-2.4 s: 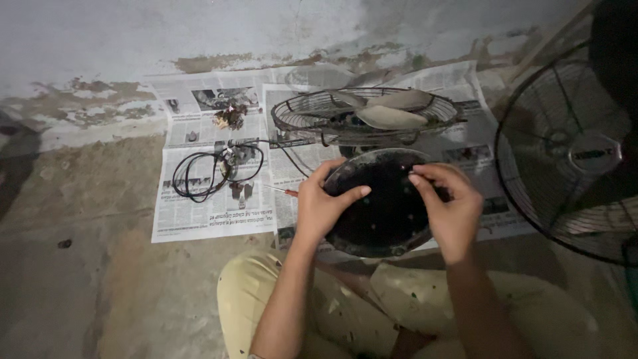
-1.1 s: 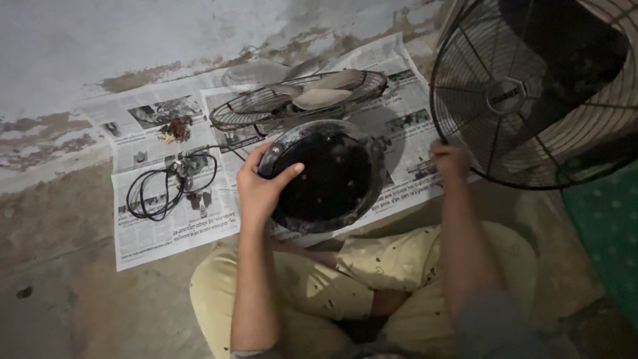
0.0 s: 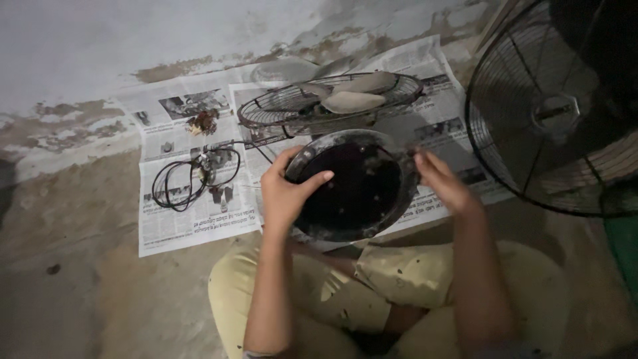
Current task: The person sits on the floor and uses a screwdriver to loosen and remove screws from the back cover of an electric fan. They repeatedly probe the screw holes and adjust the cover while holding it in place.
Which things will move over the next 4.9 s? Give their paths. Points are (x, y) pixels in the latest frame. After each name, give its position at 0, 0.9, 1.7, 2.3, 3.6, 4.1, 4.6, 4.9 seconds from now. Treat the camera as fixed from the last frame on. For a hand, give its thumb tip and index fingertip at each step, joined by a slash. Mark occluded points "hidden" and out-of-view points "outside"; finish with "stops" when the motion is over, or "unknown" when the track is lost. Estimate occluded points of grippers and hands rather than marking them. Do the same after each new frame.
round black fan base cover: (349, 185) (345, 191) (340, 191) (344, 187) (341, 183) (330, 184) (338, 186) (330, 186)
red-handled screwdriver: (260, 190) (260, 190) (260, 190) (260, 190) (260, 190) (260, 190) (260, 190) (273, 200)
left hand: (329, 174)/(306, 152) (281, 175)/(272, 164) (313, 190)/(301, 157) (293, 178)/(253, 135) (315, 204)/(264, 170) (317, 203)/(275, 186) (323, 207)/(275, 190) (320, 210)/(256, 196)
right hand: (423, 155)/(420, 150) (375, 212)/(381, 199) (369, 209)/(377, 188) (352, 222)/(357, 210) (350, 219)/(374, 216) (344, 238)/(347, 235) (300, 212)/(303, 212) (313, 220)/(316, 222)

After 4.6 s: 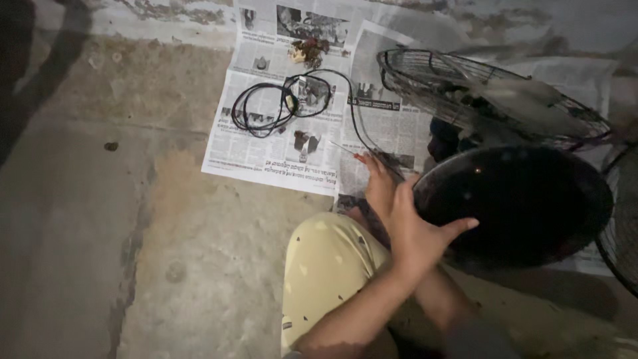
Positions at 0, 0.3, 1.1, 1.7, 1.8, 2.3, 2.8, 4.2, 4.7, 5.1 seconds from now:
round black fan base cover: (512, 206) (514, 207) (495, 194) stops
red-handled screwdriver: (350, 153) (362, 169) (527, 244) (502, 219) (501, 218) (500, 218) (498, 216) (504, 215) (518, 205) (486, 205)
left hand: (474, 219)/(418, 175) (469, 220)/(413, 180) (466, 206)/(415, 166) (465, 205)/(412, 165) (465, 206)/(414, 166) (468, 206)/(417, 167) (464, 204)/(416, 167) (467, 205)/(415, 166) (471, 207)/(419, 166) (463, 201)/(418, 165)
right hand: (384, 193)/(385, 193) (393, 205)/(393, 207) (525, 260)/(539, 248) (493, 228)/(501, 217) (492, 228)/(502, 217) (491, 226)/(499, 215) (485, 219)/(491, 208) (488, 215)/(500, 207) (507, 202)/(523, 196) (492, 231)/(476, 213)

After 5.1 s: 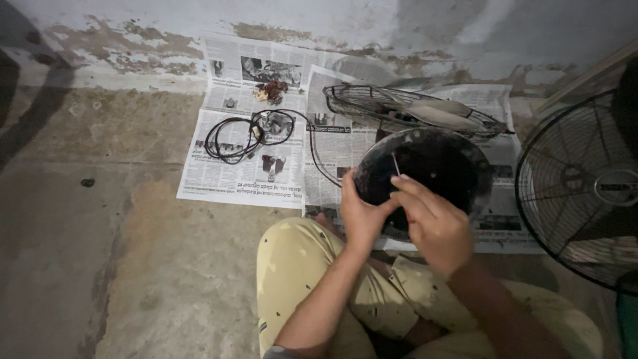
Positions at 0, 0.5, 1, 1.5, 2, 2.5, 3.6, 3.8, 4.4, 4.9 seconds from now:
red-handled screwdriver: (402, 182) (441, 193) (419, 189) (414, 178) (422, 166) (414, 181) (570, 204) (546, 218) (428, 188) (298, 154)
left hand: (400, 194)/(362, 168) (404, 199)/(361, 170) (404, 198)/(359, 169) (403, 198)/(361, 170) (403, 199)/(360, 169) (403, 198)/(359, 169) (404, 201)/(362, 171) (406, 203)/(361, 173) (407, 203)/(363, 171) (398, 201)/(371, 181)
right hand: (415, 207)/(399, 193) (438, 199)/(446, 191) (416, 194)/(424, 185) (409, 184)/(414, 175) (425, 178)/(421, 160) (428, 195)/(411, 184) (563, 208)/(587, 200) (532, 204)/(541, 199) (590, 227)/(589, 224) (309, 170)/(307, 164)

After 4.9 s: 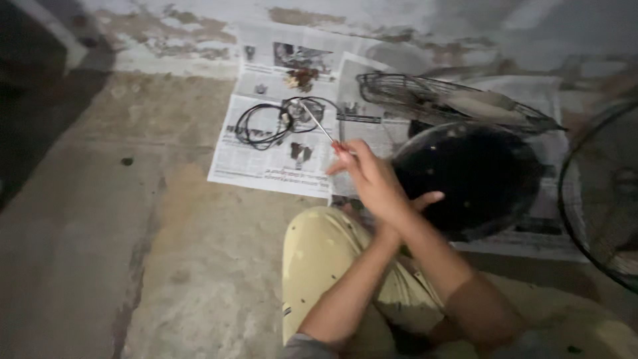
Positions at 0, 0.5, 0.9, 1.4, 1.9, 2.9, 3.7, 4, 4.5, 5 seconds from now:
round black fan base cover: (465, 182) (458, 178) (474, 180) (456, 178) (448, 184) (463, 198) (478, 208) (479, 206) (481, 203) (475, 199)
red-handled screwdriver: (334, 143) (313, 163) (325, 156) stops
fan head with blades and wire guard: (457, 104) (457, 104) (457, 104) (457, 104) (459, 98) (465, 105) (471, 106) stops
left hand: (433, 194)/(405, 173) (441, 205)/(409, 178) (442, 196)/(402, 170) (434, 191)/(387, 164) (430, 197)/(387, 171) (432, 206)/(418, 190) (447, 213)/(436, 197) (446, 210)/(433, 196) (449, 202)/(437, 187) (442, 200)/(432, 185)
right hand: (345, 158)/(343, 153) (310, 165)/(318, 157) (329, 157)/(330, 142) (531, 167)/(578, 154) (517, 120)/(511, 106) (496, 146)/(519, 127) (503, 158)/(531, 138) (505, 154)/(532, 142) (505, 158)/(535, 144) (551, 174)/(555, 161)

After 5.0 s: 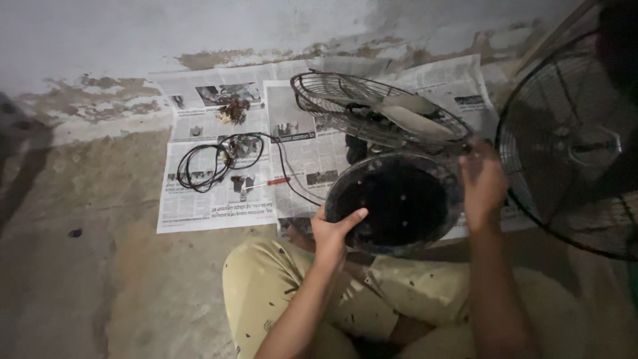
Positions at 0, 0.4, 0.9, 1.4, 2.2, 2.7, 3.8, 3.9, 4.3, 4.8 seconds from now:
left hand: (363, 212)/(354, 198) (364, 214)/(351, 196) (381, 238)/(344, 219) (326, 234)/(339, 213) (369, 225)/(357, 213) (369, 228)/(360, 216) (372, 226)/(358, 214) (371, 226)/(356, 213) (372, 227)/(356, 212) (373, 225)/(361, 212)
right hand: (468, 160)/(471, 146) (417, 216)/(442, 196) (414, 211)/(444, 192) (409, 216)/(442, 197) (415, 215)/(465, 199) (347, 189)/(351, 186) (350, 191)/(351, 182) (351, 193)/(352, 183) (394, 267)/(395, 267) (244, 169)/(249, 169)

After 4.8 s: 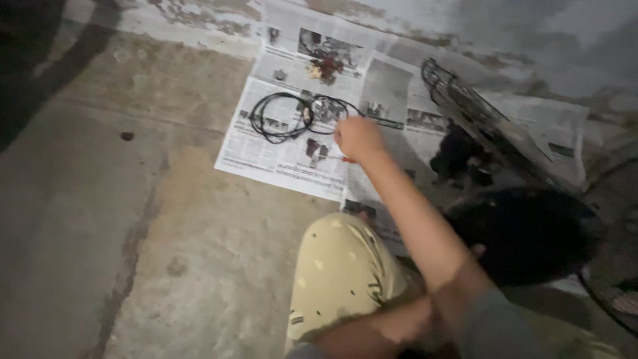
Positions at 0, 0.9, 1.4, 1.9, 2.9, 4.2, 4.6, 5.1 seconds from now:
round black fan base cover: (520, 236) (514, 228) (505, 224) (506, 224) (509, 227) (508, 225) (507, 226) (497, 221)
red-handled screwdriver: (339, 159) (344, 167) (545, 251) (524, 246) (530, 249) (530, 232) (522, 235) hidden
right hand: (339, 139)/(342, 141) (340, 174)/(337, 166) (541, 256)/(553, 246) (517, 248)/(530, 242) (520, 249)/(532, 244) (539, 267)/(517, 246) (540, 284)/(519, 263) (387, 229)/(380, 223)

